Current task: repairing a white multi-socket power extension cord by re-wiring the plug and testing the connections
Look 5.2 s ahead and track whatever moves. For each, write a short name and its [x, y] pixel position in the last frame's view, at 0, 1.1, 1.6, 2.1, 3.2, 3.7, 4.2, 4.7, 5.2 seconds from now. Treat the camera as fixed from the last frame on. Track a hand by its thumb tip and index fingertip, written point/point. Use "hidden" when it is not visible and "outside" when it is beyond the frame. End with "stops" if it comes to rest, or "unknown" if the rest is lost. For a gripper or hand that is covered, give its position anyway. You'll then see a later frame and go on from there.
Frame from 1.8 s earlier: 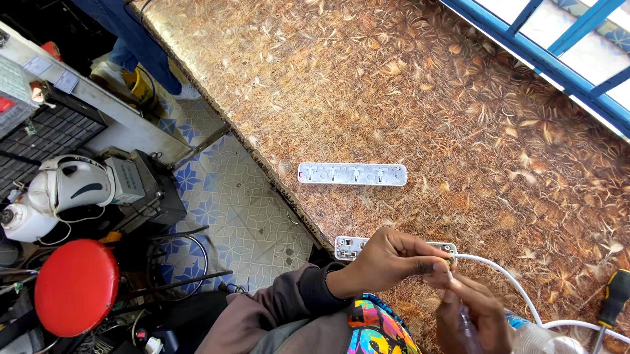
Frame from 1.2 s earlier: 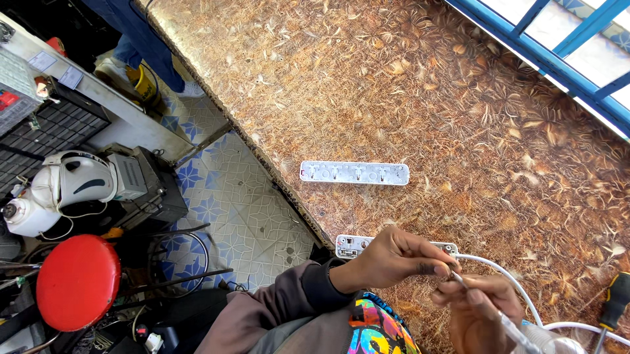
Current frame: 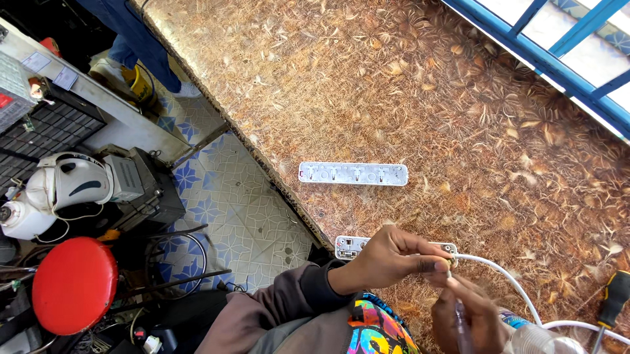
clear-handled tester screwdriver: [460, 317] outside [507, 352] outside outside outside outside [507, 351] [496, 350]
small brass contact strip: [446, 265] [445, 281] [452, 285] [453, 285] [457, 289] [456, 292] [455, 290] [460, 293] [463, 302]
left hand: [441, 265]/[447, 255] [442, 283]/[455, 277] [445, 286]/[457, 282] [450, 291]/[455, 279] [456, 295]/[457, 284] [454, 298]/[456, 286] [455, 300]/[456, 288] [455, 299]/[457, 284] [459, 299]/[468, 290]
right hand: [445, 297]/[454, 280] [487, 336]/[488, 322] [474, 330]/[477, 312] [471, 330]/[479, 318] [466, 328]/[473, 320] [461, 333]/[468, 323] [464, 329]/[473, 322] [480, 319]/[478, 306] [472, 308]/[469, 302]

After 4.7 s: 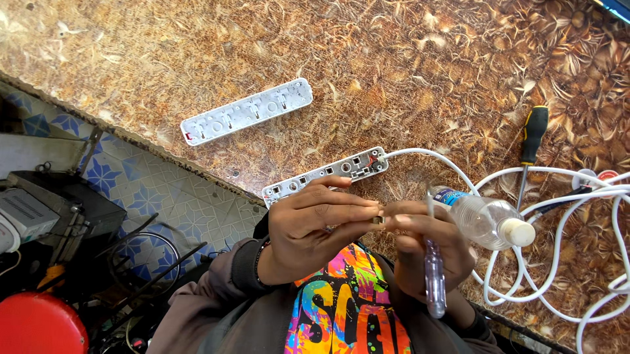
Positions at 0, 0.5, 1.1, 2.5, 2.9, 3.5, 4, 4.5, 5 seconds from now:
clear-handled tester screwdriver: [434, 261] [427, 256] [429, 253] [426, 268] [422, 271] [417, 273] [420, 272] [428, 268] [425, 273]
left hand: [374, 227]/[370, 214] [378, 225]/[383, 216] [380, 227]/[385, 210] [372, 231]/[371, 220] [374, 234]/[372, 221] [376, 236]/[375, 221] [380, 240]/[379, 220] [380, 242]/[378, 222] [385, 242]/[381, 221]
right hand: [403, 239]/[400, 222] [397, 225]/[394, 216] [395, 227]/[399, 211] [401, 251]/[401, 239] [404, 256]/[404, 242] [400, 258]/[406, 246] [409, 261]/[415, 246] [423, 264]/[416, 244] [422, 267]/[418, 247]

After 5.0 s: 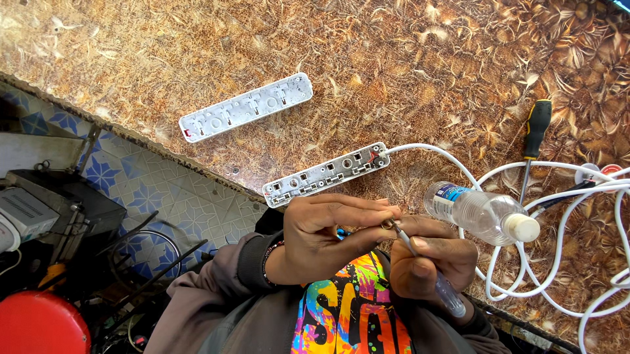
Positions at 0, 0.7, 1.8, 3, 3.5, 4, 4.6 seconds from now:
clear-handled tester screwdriver: [430, 270] [427, 269] [431, 230] [427, 231] [414, 235] [418, 235] [427, 233]
left hand: [390, 239]/[385, 217] [390, 234]/[388, 214] [381, 218]/[389, 204] [384, 232]/[393, 218] [386, 225]/[391, 210] [385, 223]/[392, 208] [383, 232]/[390, 222]
right hand: [427, 264]/[423, 244] [420, 263]/[423, 242] [393, 212]/[398, 202] [396, 226]/[393, 209] [387, 219]/[394, 201] [394, 216]/[396, 202] [398, 238]/[392, 214]

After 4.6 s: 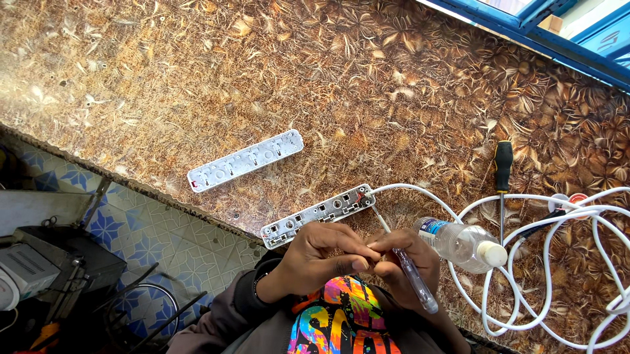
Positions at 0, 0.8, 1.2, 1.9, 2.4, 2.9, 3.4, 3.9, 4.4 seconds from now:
left hand: [366, 263]/[372, 254] [369, 253]/[373, 243] [371, 257]/[376, 249] [373, 261]/[376, 250] [370, 254]/[371, 224] [369, 247]/[367, 210] [368, 249]/[367, 225] [368, 249]/[370, 217] [364, 253]/[370, 228]
right hand: [380, 268]/[376, 248] [373, 254]/[378, 235] [376, 250]/[378, 240] [379, 257]/[380, 242] [376, 248]/[378, 242] [366, 248]/[373, 237] [375, 247]/[378, 238] [371, 245]/[378, 241] [379, 253]/[380, 245]

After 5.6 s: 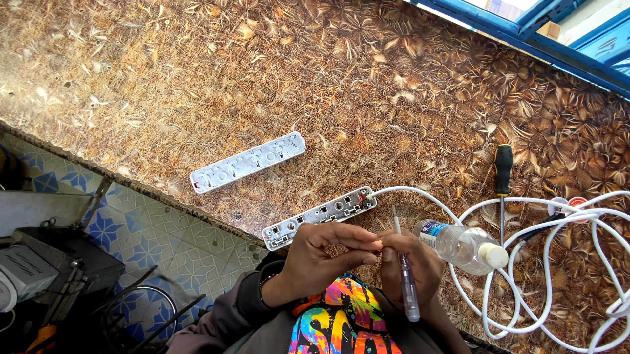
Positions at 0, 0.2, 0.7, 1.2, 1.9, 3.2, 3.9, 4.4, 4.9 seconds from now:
clear-handled tester screwdriver: [406, 267] [418, 272] [400, 275] [407, 279] [409, 288] [410, 288] [414, 282] [408, 285] [408, 284]
small brass contact strip: [376, 250] [366, 235] [359, 230] [363, 236] [365, 239] [365, 240] [373, 246] [364, 236] [364, 235]
left hand: [371, 261]/[373, 238] [359, 242]/[357, 223] [357, 237]/[355, 219] [359, 245]/[355, 228] [361, 250]/[357, 235] [360, 250]/[354, 237] [367, 256]/[361, 241] [359, 245]/[356, 229] [359, 246]/[354, 231]
right hand: [386, 249]/[383, 245] [424, 276]/[390, 225] [375, 254]/[375, 244] [379, 253]/[376, 248] [384, 261]/[383, 254] [384, 262]/[382, 254] [388, 256]/[388, 246] [383, 262]/[382, 252] [381, 259]/[382, 250]

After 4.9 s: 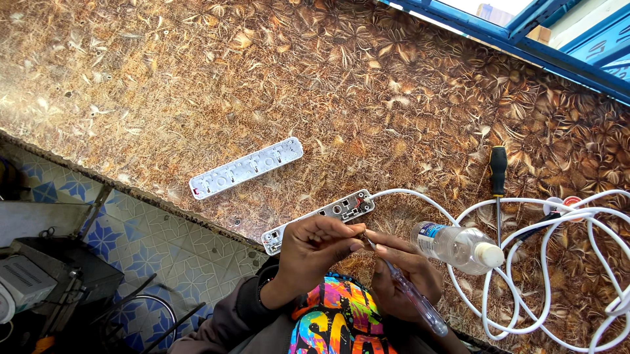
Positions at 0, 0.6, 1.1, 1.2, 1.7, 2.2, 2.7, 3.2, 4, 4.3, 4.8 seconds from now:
clear-handled tester screwdriver: [405, 284] [405, 287] [407, 286] [409, 287] [416, 288] [413, 286] [384, 274] [382, 252] [378, 251] [383, 251] [380, 256]
small brass contact strip: [361, 237] [362, 237] [361, 235] [361, 236] [363, 239] [362, 237] [350, 254] [359, 236] [357, 240] [352, 242] [349, 245]
left hand: [357, 248]/[351, 233] [358, 249]/[352, 237] [357, 247]/[351, 235] [358, 247]/[352, 236] [359, 250]/[353, 239] [358, 248]/[352, 237] [349, 256]/[349, 247] [308, 227]/[301, 224] [309, 235]/[310, 206] [338, 238]/[336, 217] [347, 243]/[350, 233]
right hand: [378, 259]/[379, 251] [378, 259]/[377, 252] [378, 258]/[376, 249] [379, 261]/[380, 251] [385, 264]/[384, 253] [384, 261]/[382, 252] [354, 265]/[354, 248] [365, 236]/[364, 227] [364, 237]/[362, 229] [360, 239]/[362, 230] [352, 248]/[355, 238]

